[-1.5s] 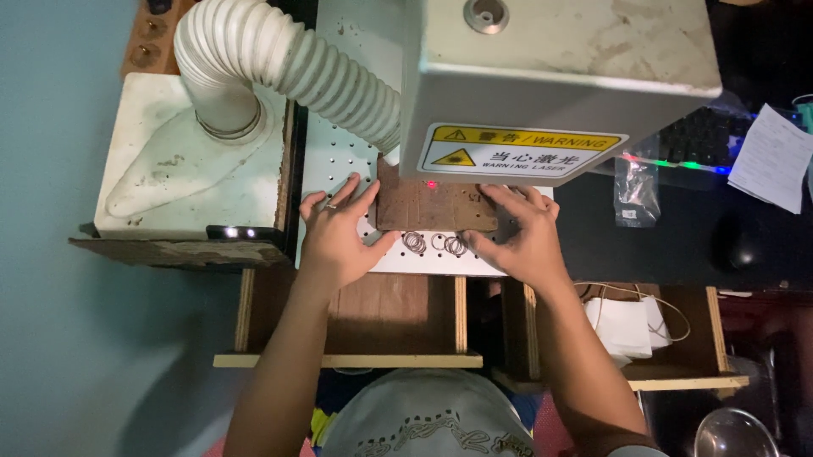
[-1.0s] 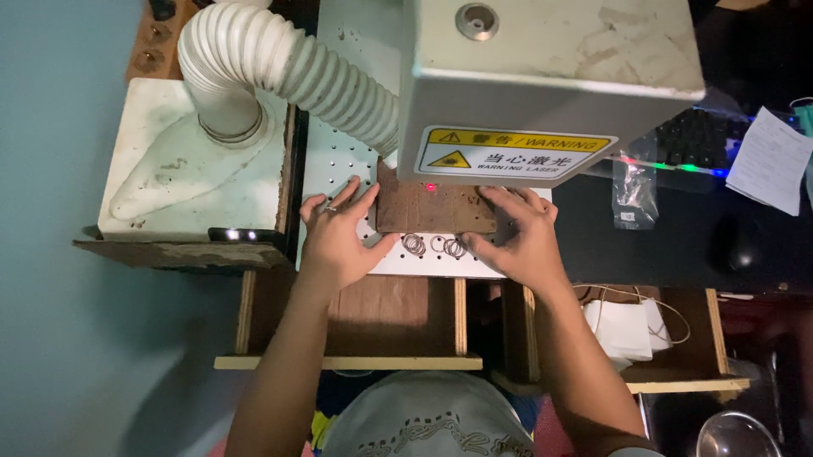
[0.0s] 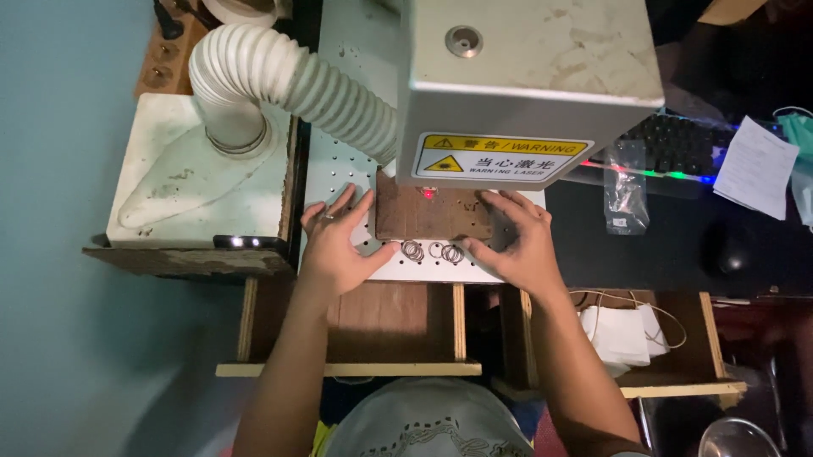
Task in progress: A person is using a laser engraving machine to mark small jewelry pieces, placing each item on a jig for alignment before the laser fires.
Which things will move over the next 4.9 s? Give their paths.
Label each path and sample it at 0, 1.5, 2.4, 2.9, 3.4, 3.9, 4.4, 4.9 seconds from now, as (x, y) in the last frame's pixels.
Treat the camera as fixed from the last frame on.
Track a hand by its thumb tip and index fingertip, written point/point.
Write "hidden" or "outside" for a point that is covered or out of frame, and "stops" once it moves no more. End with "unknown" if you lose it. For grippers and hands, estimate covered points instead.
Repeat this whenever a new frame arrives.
small metal ring: (428, 192) (431, 189) hidden hidden hidden hidden hidden (565, 187)
right hand: (466, 245)/(485, 197) (440, 191)/(434, 186) (479, 182)/(474, 165) (480, 181)/(477, 164) (486, 178)/(488, 160) (486, 182)/(485, 164) (485, 181)/(485, 162) (567, 185)/(580, 192)

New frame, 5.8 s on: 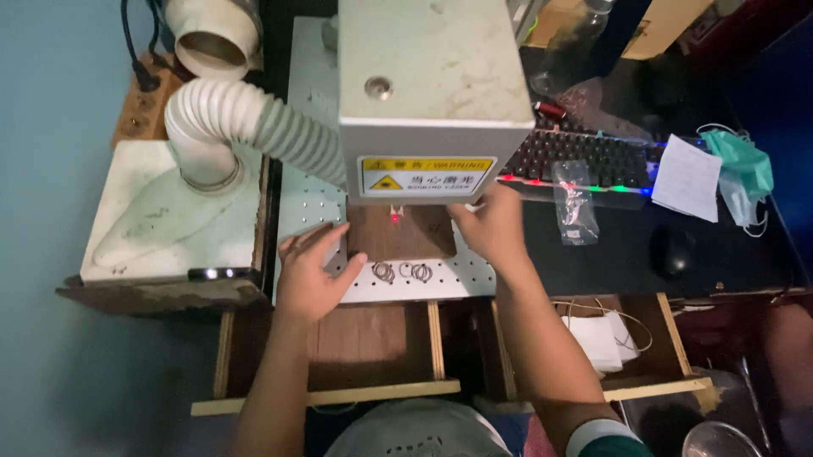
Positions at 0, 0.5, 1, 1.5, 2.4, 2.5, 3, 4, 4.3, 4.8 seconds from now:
small metal ring: (406, 269) (406, 269) (404, 268) (406, 268) (396, 216) stops
left hand: (362, 256)/(347, 225) (358, 256)/(345, 225) (359, 254)/(345, 224) (394, 281)/(393, 258) (384, 228)/(379, 214) (384, 224)/(383, 209) (384, 220)/(382, 216) (379, 226)/(375, 213) (362, 270)/(333, 212) (362, 265)/(342, 219)
right hand: (450, 200)/(453, 185) (429, 186)/(432, 176) (411, 288)/(418, 283) (410, 267)/(405, 273) (407, 220)/(405, 214) (405, 221)/(403, 214) (402, 220)/(408, 220) (415, 217)/(425, 205) (429, 268)/(447, 215) (433, 263)/(440, 218)

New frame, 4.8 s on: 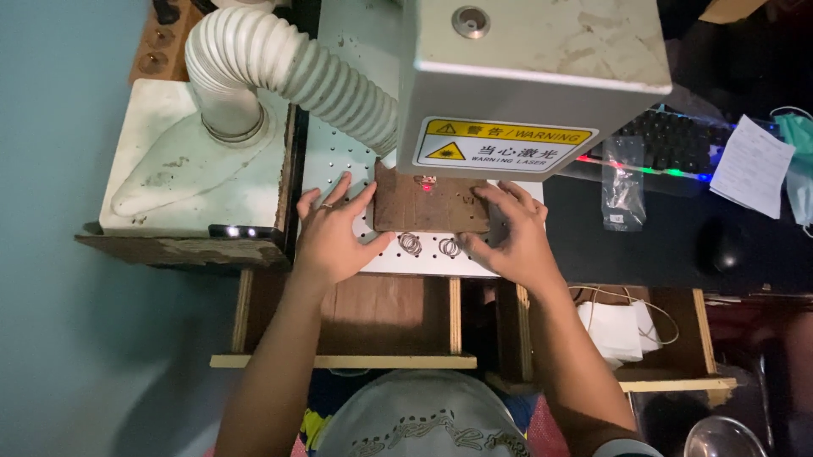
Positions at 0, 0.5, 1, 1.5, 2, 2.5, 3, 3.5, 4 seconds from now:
small metal ring: (428, 183) (428, 183) (428, 183) (428, 183) (428, 183) (428, 183) (432, 182) (449, 264) (447, 270)
left hand: (390, 236)/(372, 185) (390, 237)/(372, 187) (390, 237)/(372, 187) (390, 238)/(371, 186) (390, 240)/(367, 183) (388, 238)/(367, 187) (395, 224)/(389, 208) (436, 262)/(440, 259) (434, 266)/(442, 264)
right hand: (467, 240)/(479, 193) (466, 242)/(478, 194) (468, 243)/(479, 196) (468, 244)/(480, 196) (469, 244)/(483, 193) (474, 211)/(483, 172) (441, 193)/(442, 188) (461, 271)/(481, 245) (453, 272)/(484, 257)

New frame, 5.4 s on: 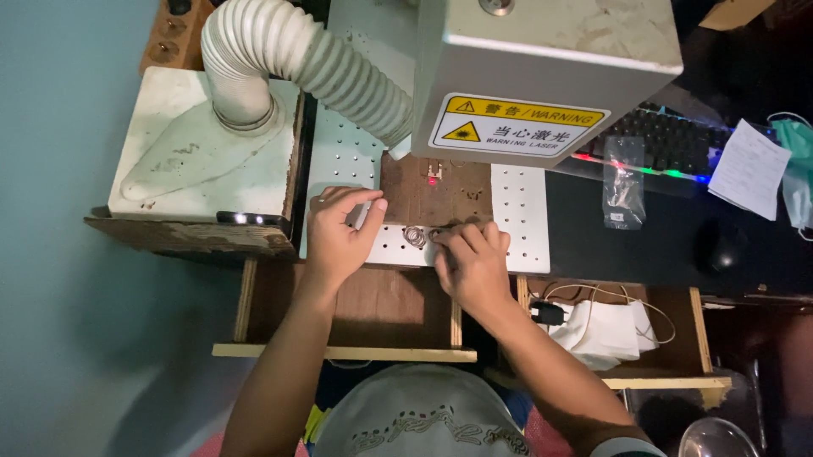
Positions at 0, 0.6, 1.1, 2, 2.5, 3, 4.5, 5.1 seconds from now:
small metal ring: (436, 235) (455, 236) (458, 242) (453, 263) (442, 237) (434, 180) stops
left hand: (380, 198)/(382, 196) (384, 200)/(384, 197) (420, 232)/(423, 227) (447, 265)/(454, 254) (436, 237)/(439, 236) (419, 188)/(417, 178) (400, 234)/(381, 173) (397, 229)/(380, 178)
right hand: (441, 249)/(439, 244) (462, 252)/(459, 249) (460, 246)/(459, 247) (462, 265)/(469, 257) (439, 242)/(444, 240) (449, 185)/(446, 177) (468, 241)/(487, 186) (469, 234)/(480, 190)

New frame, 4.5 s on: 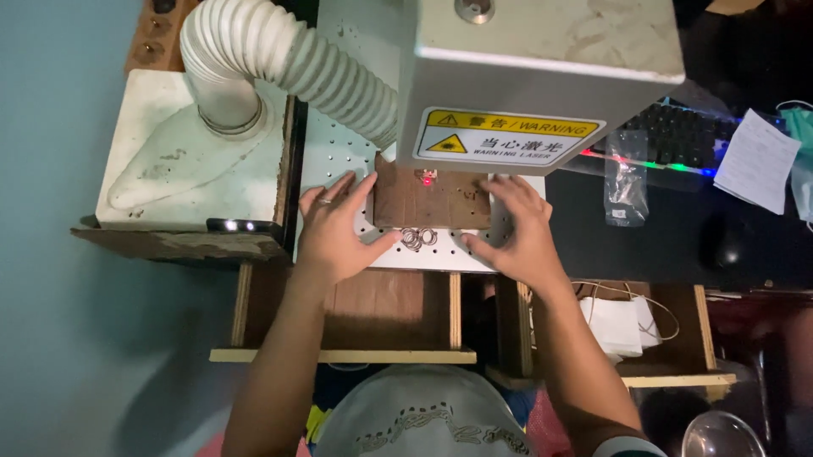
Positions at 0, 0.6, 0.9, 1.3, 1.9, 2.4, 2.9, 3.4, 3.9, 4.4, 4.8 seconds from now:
small metal ring: hidden hidden hidden hidden hidden hidden hidden (430, 237) (431, 238) (444, 218) (436, 182)
left hand: (395, 236)/(373, 174) (391, 230)/(373, 178) (388, 231)/(372, 179) (389, 230)/(373, 177) (388, 233)/(367, 173) (387, 234)/(368, 174) (390, 234)/(369, 175) (392, 232)/(373, 179) (391, 232)/(378, 186) (388, 225)/(378, 187) (390, 208)/(384, 183)
right hand: (464, 242)/(482, 185) (465, 235)/(476, 189) (465, 235)/(477, 188) (464, 235)/(476, 188) (466, 238)/(481, 189) (485, 205)/(493, 177) (452, 172)/(455, 154) (437, 249)/(441, 248) (438, 246)/(438, 244) (457, 228)/(453, 227) (448, 186)/(445, 185)

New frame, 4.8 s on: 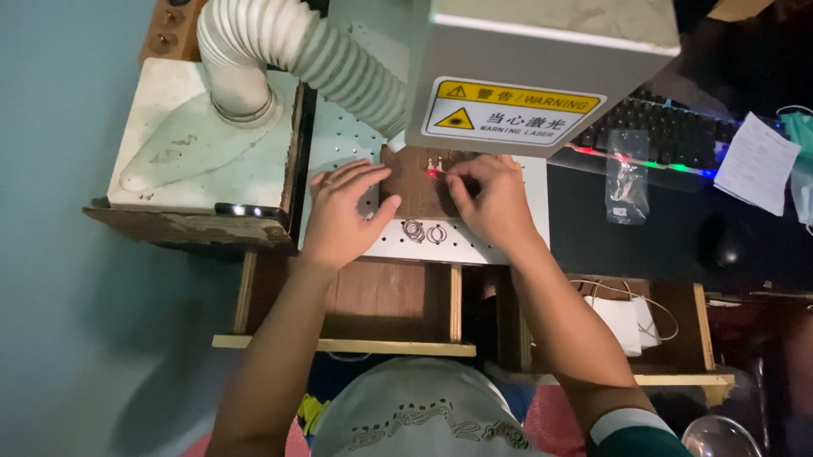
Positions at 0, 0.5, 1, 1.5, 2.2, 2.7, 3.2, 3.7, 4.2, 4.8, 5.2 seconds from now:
left hand: (395, 197)/(389, 173) (425, 172)/(424, 167) (423, 173)/(421, 170) (423, 175)/(422, 171) (422, 176)/(421, 164) (394, 223)/(376, 170) (392, 223)/(379, 173) (391, 224)/(379, 175) (390, 227)/(377, 176) (390, 228)/(375, 169) (393, 228)/(372, 170)
right hand: (452, 177)/(449, 176) (444, 170)/(440, 169) (443, 172)/(438, 170) (442, 171)/(440, 167) (445, 172)/(450, 165) (473, 225)/(487, 185) (470, 225)/(486, 186) (471, 226)/(486, 187) (470, 226)/(486, 187) (478, 218)/(493, 182) (486, 182)/(490, 156)

